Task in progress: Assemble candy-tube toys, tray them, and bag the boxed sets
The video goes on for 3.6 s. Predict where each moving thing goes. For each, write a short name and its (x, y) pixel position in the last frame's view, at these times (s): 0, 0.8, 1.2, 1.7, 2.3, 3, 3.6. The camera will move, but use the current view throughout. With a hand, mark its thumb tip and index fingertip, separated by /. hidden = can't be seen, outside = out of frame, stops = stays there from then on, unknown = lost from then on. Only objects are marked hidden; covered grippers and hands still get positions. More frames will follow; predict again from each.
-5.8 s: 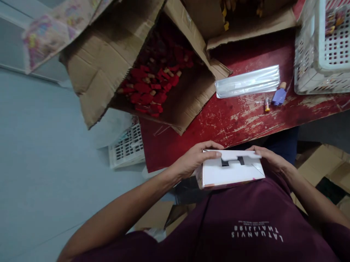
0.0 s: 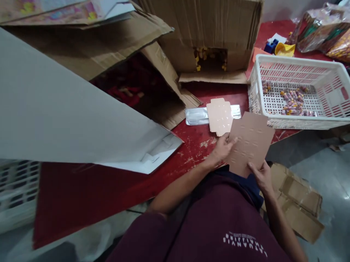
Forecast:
pink cardboard tray insert: (250, 144) (249, 156) (243, 155) (230, 156) (127, 157) (140, 158) (151, 157)
left hand: (234, 135)/(232, 130) (245, 151)/(234, 131) (232, 144)/(230, 130) (215, 151)/(211, 134) (135, 161)/(121, 155) (151, 155)/(143, 154) (173, 159)/(162, 150)
right hand: (250, 162)/(254, 156) (243, 158)/(243, 153) (248, 161)/(258, 147) (252, 154)/(260, 139) (172, 134)/(157, 129) (163, 142)/(164, 139) (167, 151)/(164, 146)

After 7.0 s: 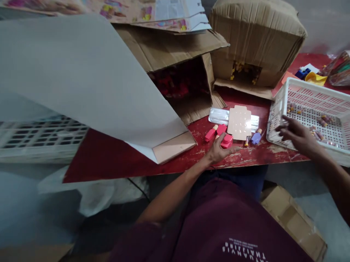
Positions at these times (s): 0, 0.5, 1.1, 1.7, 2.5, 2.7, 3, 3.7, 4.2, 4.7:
red popsicle-shaped toy: hidden (232, 153) (241, 169) (236, 176) (235, 179) (236, 179) (234, 176) (229, 170) (219, 152) (218, 152)
clear candy tube with yellow cap: hidden (248, 149) (254, 165) (247, 171) (246, 175) (246, 176) (245, 176) (239, 168) (230, 153) (230, 154)
right hand: (282, 127)/(282, 117) (254, 147)/(251, 140) (251, 171)/(250, 165) (243, 175)/(243, 169) (242, 177)/(242, 173) (243, 177)/(243, 174) (241, 172)/(243, 179) (239, 168)/(240, 164) (294, 126)/(295, 127) (290, 119)/(294, 117)

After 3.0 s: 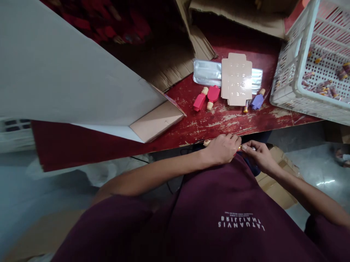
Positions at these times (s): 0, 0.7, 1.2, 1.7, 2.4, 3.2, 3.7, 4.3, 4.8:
red popsicle-shaped toy: (233, 148) (227, 141) (214, 122) stops
red popsicle-shaped toy: (200, 101) (200, 101) (200, 101) (202, 97) (222, 115) (224, 117) (219, 121) (235, 114) (235, 114)
clear candy tube with yellow cap: (246, 148) (238, 139) (226, 123) stops
clear candy tube with yellow cap: hidden hidden hidden (328, 56) (242, 127) (240, 129) (233, 131) (246, 126) (247, 121)
left hand: (234, 152)/(238, 143) (230, 143)/(232, 134) (215, 116)/(211, 104) (202, 90)/(200, 84) (219, 92)/(219, 99) (225, 98)/(222, 104) (220, 104)/(218, 108) (207, 95)/(202, 93) (213, 93)/(211, 88)
right hand: (241, 147)/(243, 152) (238, 141)/(240, 136) (307, 83)/(308, 85) (318, 70)/(322, 68) (237, 129)/(240, 120) (233, 134)/(237, 124) (228, 134)/(229, 130) (244, 124)/(243, 123) (312, 85)/(307, 82)

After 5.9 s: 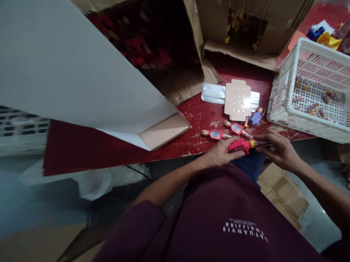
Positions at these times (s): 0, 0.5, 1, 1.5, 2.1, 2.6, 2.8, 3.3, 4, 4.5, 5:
red popsicle-shaped toy: (216, 134) (216, 134) (216, 134) (216, 134) (214, 133) (197, 128) (172, 122) (169, 126) (157, 127) (139, 135) (136, 135)
red popsicle-shaped toy: (239, 146) (234, 155) (233, 156) (231, 152) (133, 127) (117, 142) (119, 146) (120, 138) (121, 130) (114, 130) (129, 122)
clear candy tube with yellow cap: (227, 136) (227, 136) (227, 136) (227, 136) (208, 137) (189, 138) (162, 130) (162, 132) hidden hidden hidden
clear candy tube with yellow cap: (259, 144) (251, 155) (248, 159) (244, 156) hidden hidden hidden hidden hidden hidden hidden
left hand: (246, 154)/(242, 147) (240, 163)/(237, 155) (238, 164)/(236, 158) (229, 159)/(235, 147) (141, 135)/(123, 121) (131, 140)/(120, 133) (129, 146)/(120, 140) (128, 136)/(121, 137) (126, 129)/(107, 121) (107, 135)/(99, 124) (116, 134)/(121, 127)
right hand: (256, 149)/(253, 140) (250, 160)/(246, 153) (246, 164)/(245, 157) (240, 157)/(240, 159) (212, 138)/(212, 128) (192, 134)/(196, 128) (170, 127)/(175, 122) (170, 131)/(170, 125) (157, 130)/(155, 124) (138, 139)/(133, 134) (132, 140)/(131, 134)

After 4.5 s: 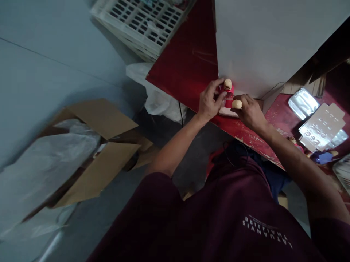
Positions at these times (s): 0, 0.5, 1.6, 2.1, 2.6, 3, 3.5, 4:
red popsicle-shaped toy: (296, 144) hidden (296, 146) (243, 113) (230, 105) (234, 106) (232, 108) (234, 109)
left hand: (225, 92)/(221, 78) (222, 93)/(223, 88) (231, 107)/(224, 95) (225, 105)/(226, 92) (222, 103)/(228, 91) (220, 103)/(227, 91) (224, 107)/(228, 92) (226, 114)/(223, 99)
right hand: (232, 107)/(231, 101) (225, 104)/(227, 99) (287, 145)/(297, 140) (235, 113)/(243, 114) (222, 105)/(233, 103) (228, 110)/(241, 106) (227, 110)/(244, 99) (246, 129)/(258, 118)

